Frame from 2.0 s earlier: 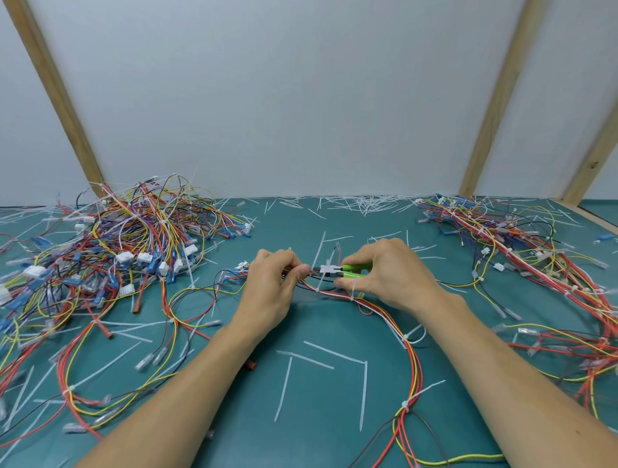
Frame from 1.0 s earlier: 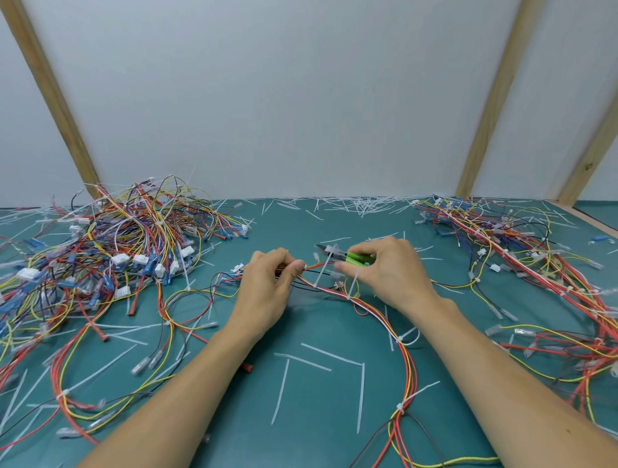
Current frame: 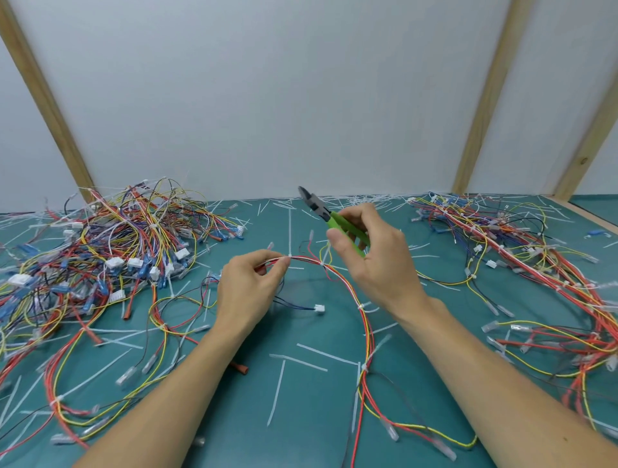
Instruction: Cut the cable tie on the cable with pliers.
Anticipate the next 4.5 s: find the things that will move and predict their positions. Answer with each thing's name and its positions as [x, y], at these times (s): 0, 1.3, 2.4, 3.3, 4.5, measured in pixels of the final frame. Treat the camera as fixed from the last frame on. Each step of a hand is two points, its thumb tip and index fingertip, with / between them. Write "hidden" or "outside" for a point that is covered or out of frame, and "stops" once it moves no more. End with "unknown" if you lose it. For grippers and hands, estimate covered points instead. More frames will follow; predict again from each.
green-handled cutting pliers: [333, 220] [324, 261] [325, 262] [324, 263] [321, 266]
right hand: [332, 230]/[339, 224] [322, 272]/[333, 255] [323, 275]/[334, 258] [320, 275]/[331, 258] [319, 277]/[331, 264]

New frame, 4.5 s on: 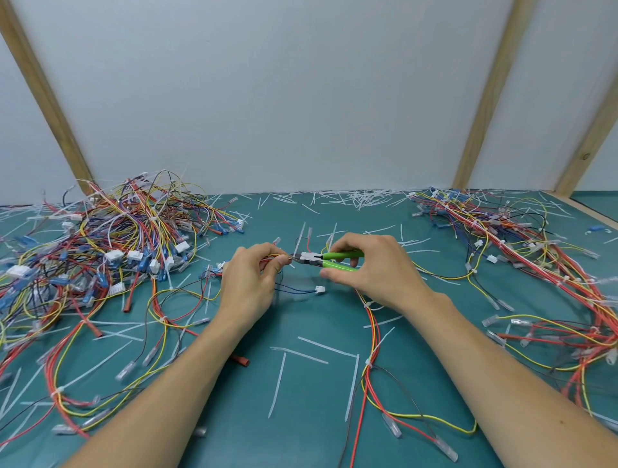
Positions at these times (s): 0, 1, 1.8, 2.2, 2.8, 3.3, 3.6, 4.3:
green-handled cutting pliers: [323, 260] [324, 266] [331, 247] [334, 239] [319, 248] [326, 256] [325, 256] [323, 261]
red, yellow and black wire harness: [322, 267] [319, 273] [322, 264] [326, 256] [311, 266] [295, 256] stops
left hand: [285, 253]/[289, 257] [285, 255]/[291, 262] [282, 246]/[287, 254] [299, 249]/[297, 245] [294, 249]/[302, 263] [274, 243]/[284, 252] [278, 245]/[290, 255] [276, 248]/[288, 259]
right hand: [320, 270]/[332, 258] [322, 270]/[336, 275] [321, 270]/[339, 257] [332, 264]/[338, 252] [316, 268]/[327, 254] [319, 266]/[339, 253] [318, 266]/[337, 253] [316, 265]/[335, 267]

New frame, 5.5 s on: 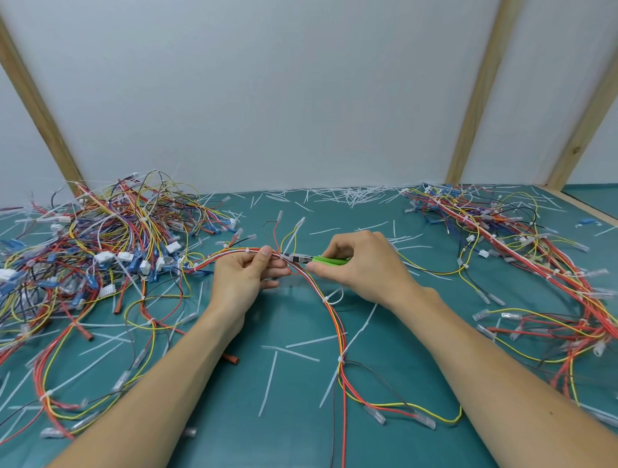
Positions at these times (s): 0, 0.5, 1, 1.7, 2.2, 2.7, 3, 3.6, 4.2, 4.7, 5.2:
green-handled cutting pliers: [315, 260] [327, 220] [324, 244] [340, 215] [342, 220] [346, 217] [319, 240] [315, 259] [313, 262] stops
red, yellow and black wire harness: [288, 260] [284, 253] [265, 240] [303, 263] [304, 256] [266, 239] [245, 243] [249, 241] stops
left hand: [267, 248]/[280, 260] [266, 242]/[279, 254] [242, 231]/[256, 239] [314, 275]/[325, 291] [330, 274]/[329, 285] [286, 252]/[278, 260] [251, 237]/[249, 246] [262, 244]/[263, 250] [268, 249]/[269, 254] stops
right hand: [309, 262]/[326, 267] [325, 220]/[333, 246] [314, 269]/[320, 261] [321, 240]/[324, 230] [328, 234]/[332, 234] [334, 217]/[343, 227] [309, 248]/[325, 244] [308, 271]/[325, 257] [305, 272]/[323, 263] stops

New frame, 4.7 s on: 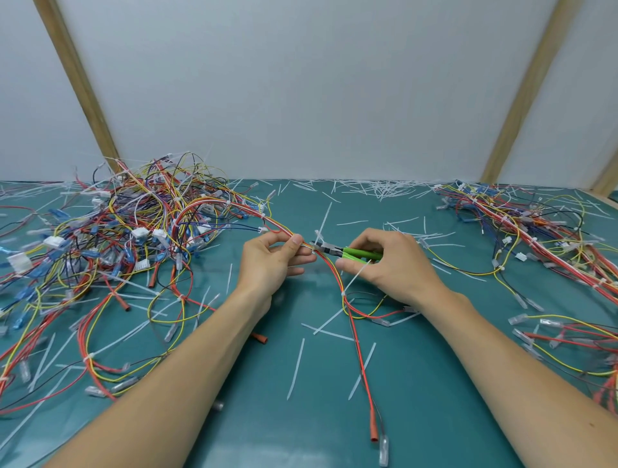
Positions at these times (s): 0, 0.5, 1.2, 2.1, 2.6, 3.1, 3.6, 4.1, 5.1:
green-handled cutting pliers: [344, 253] [343, 254] [342, 255] [343, 241] [352, 229] [371, 214] [343, 244] [345, 244] [343, 250]
red, yellow and black wire harness: [283, 228] [283, 228] [283, 228] [290, 223] [328, 211] [286, 216] [284, 215] [286, 214] [290, 217]
left hand: [299, 235]/[300, 240] [300, 236]/[301, 242] [301, 236]/[300, 240] [303, 228]/[304, 233] [349, 265]/[350, 274] [300, 239]/[301, 244] [299, 232]/[301, 236] [303, 234]/[305, 240] [305, 237]/[308, 245]
right hand: [334, 261]/[351, 256] [335, 262]/[350, 257] [335, 261]/[352, 261] [331, 266]/[341, 261] [338, 253]/[348, 245] [355, 223]/[374, 221] [335, 255]/[352, 240] [337, 256]/[352, 242] [339, 258]/[353, 254]

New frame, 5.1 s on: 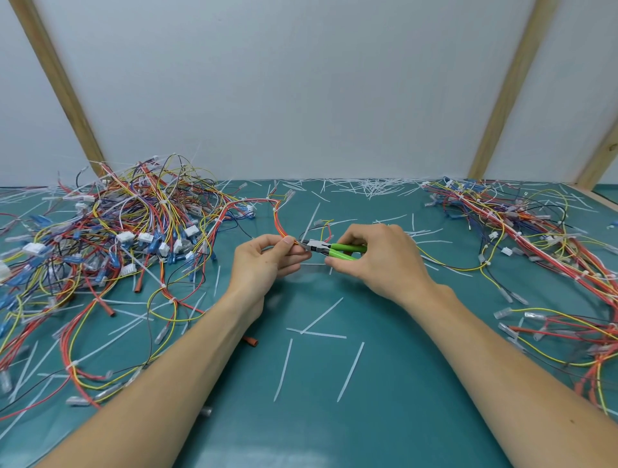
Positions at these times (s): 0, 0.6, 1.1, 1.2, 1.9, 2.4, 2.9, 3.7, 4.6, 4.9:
green-handled cutting pliers: [330, 249] [330, 249] [330, 249] [330, 249] [330, 250] [330, 250] [354, 220] [368, 217] [430, 204] [378, 216]
red, yellow and black wire harness: [276, 217] [276, 217] [276, 217] [276, 217] [276, 218] [276, 217] [276, 216] [280, 212] [288, 208] [311, 218]
left hand: [292, 238]/[296, 245] [291, 238]/[296, 244] [292, 238]/[296, 244] [292, 238]/[296, 245] [291, 238]/[296, 245] [291, 238]/[295, 244] [290, 235]/[295, 242] [287, 233]/[291, 236] [286, 229]/[298, 229] [333, 256]/[341, 259]
right hand: [326, 258]/[340, 253] [325, 259]/[340, 253] [325, 259]/[340, 255] [325, 259]/[340, 255] [326, 259]/[341, 255] [326, 259]/[341, 255] [341, 224]/[355, 233] [363, 236]/[362, 232] [408, 212]/[406, 214] [358, 220]/[359, 231]

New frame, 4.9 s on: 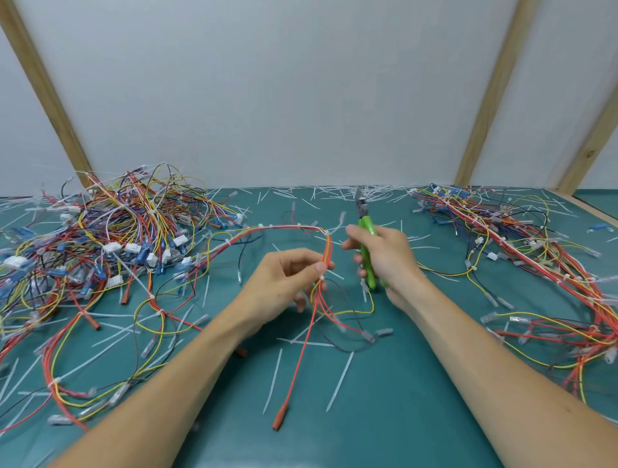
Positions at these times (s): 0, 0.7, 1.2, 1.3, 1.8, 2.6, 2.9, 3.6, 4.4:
green-handled cutting pliers: [366, 224] [394, 209] [435, 206] [433, 197] [337, 228] [367, 240] [376, 222] [328, 239] [322, 246]
red, yellow and black wire harness: [299, 227] [327, 206] [332, 239] [333, 239] [321, 271] [351, 262] [350, 252] [320, 257] [315, 261]
left hand: [323, 264]/[331, 267] [256, 237]/[251, 209] [277, 259]/[284, 253] [279, 259]/[288, 253] [314, 274]/[319, 263] [267, 268]/[271, 284] [271, 230]/[281, 236] [268, 233]/[279, 246] [275, 235]/[281, 245]
right hand: [347, 228]/[348, 239] [371, 231]/[371, 217] [413, 212]/[417, 211] [413, 206]/[421, 204] [330, 252]/[331, 234] [370, 251]/[379, 240] [367, 238]/[378, 229] [315, 252]/[330, 233] [312, 259]/[326, 239]

